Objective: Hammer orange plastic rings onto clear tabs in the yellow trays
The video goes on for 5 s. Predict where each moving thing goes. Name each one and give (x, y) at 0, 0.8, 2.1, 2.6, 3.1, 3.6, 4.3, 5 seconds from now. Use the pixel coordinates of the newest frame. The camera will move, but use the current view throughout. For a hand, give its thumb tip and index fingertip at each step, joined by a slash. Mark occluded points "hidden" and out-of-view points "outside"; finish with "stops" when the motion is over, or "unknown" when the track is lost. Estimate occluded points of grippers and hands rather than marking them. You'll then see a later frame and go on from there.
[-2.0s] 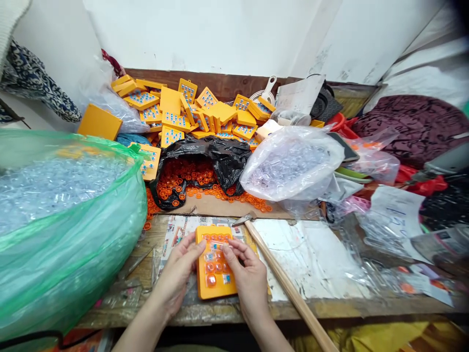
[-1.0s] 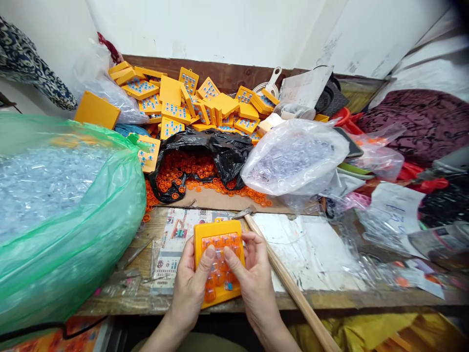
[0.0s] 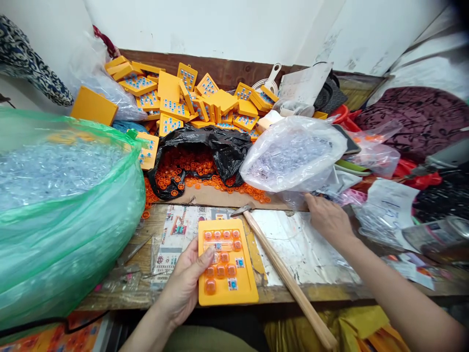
yellow plastic tray: (226, 261) (221, 253) (221, 253) (220, 250) (222, 253) (225, 256) (221, 263) (202, 266)
left hand: (216, 248)/(213, 228) (233, 291)/(204, 222) (233, 277)/(200, 230) (231, 272)/(203, 229) (237, 277)/(204, 231) (236, 282)/(202, 236) (210, 245)/(207, 232) (187, 248)/(178, 231)
right hand: (311, 205)/(302, 197) (243, 272)/(240, 273) (258, 166)/(261, 160) (257, 220)/(252, 211) (240, 261)/(231, 259) (233, 263)/(231, 236) (234, 237)/(239, 218) (212, 251)/(223, 224)

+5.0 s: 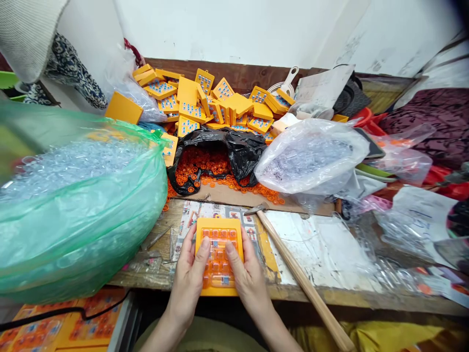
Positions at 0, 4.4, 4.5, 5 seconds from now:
wooden-handled hammer: (296, 271) (296, 271) (296, 271) (286, 250)
left hand: (207, 237)/(196, 223) (215, 238)/(210, 219) (217, 234)/(209, 217) (218, 182)/(220, 185)

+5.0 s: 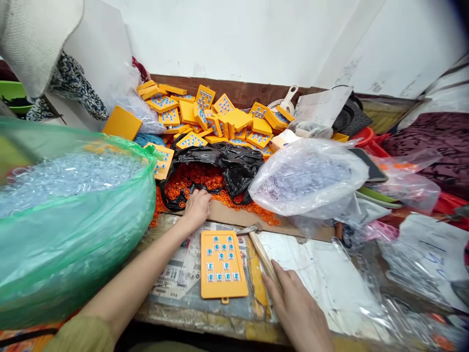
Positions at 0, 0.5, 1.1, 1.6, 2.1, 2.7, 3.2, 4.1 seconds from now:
yellow plastic tray: (223, 264) (218, 270) (220, 275) stops
wooden-handled hammer: (277, 284) (278, 290) (278, 290) (275, 287) (269, 294) (241, 291) (279, 286) (261, 295)
left hand: (209, 200)/(212, 202) (220, 233)/(219, 232) (194, 249)/(195, 257) (210, 209)/(213, 210) (206, 244)/(213, 228) (206, 252)/(208, 224) (201, 201)/(207, 202) (213, 251)/(219, 225)
right hand: (271, 279)/(271, 267) (239, 293)/(242, 268) (218, 244)/(208, 239) (267, 282)/(269, 266) (265, 305)/(262, 281) (244, 307)/(238, 276) (268, 289)/(282, 269) (257, 313)/(252, 277)

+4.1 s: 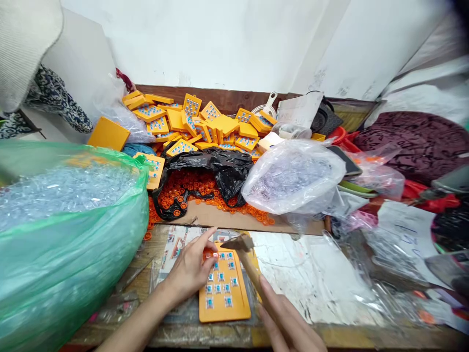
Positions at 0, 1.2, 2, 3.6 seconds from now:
wooden-handled hammer: (263, 294) (271, 293) (280, 283) (274, 297)
left hand: (212, 256)/(216, 229) (220, 254)/(226, 233) (216, 206)/(215, 206) (223, 242)/(227, 225)
right hand: (261, 314)/(252, 277) (270, 309)/(267, 276) (271, 288)/(281, 267) (271, 303)/(267, 278)

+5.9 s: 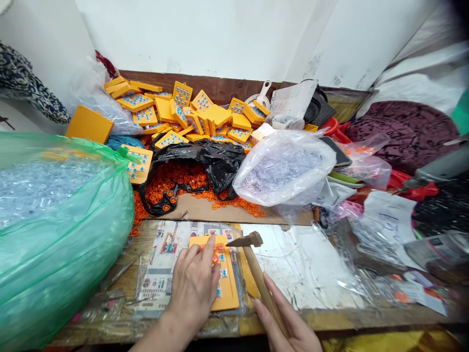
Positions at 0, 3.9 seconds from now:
wooden-handled hammer: (265, 291) (273, 285)
left hand: (211, 260)/(216, 237) (198, 209)/(202, 207)
right hand: (261, 302)/(260, 277) (270, 299)/(273, 274)

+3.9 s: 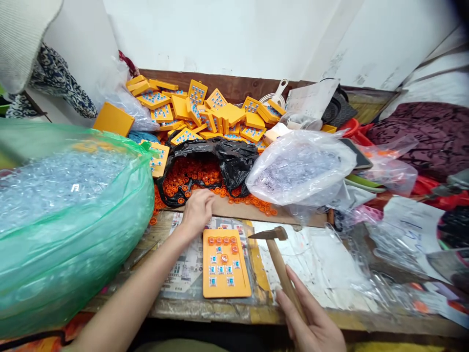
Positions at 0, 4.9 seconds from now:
left hand: (212, 204)/(216, 202) (200, 195)/(199, 191)

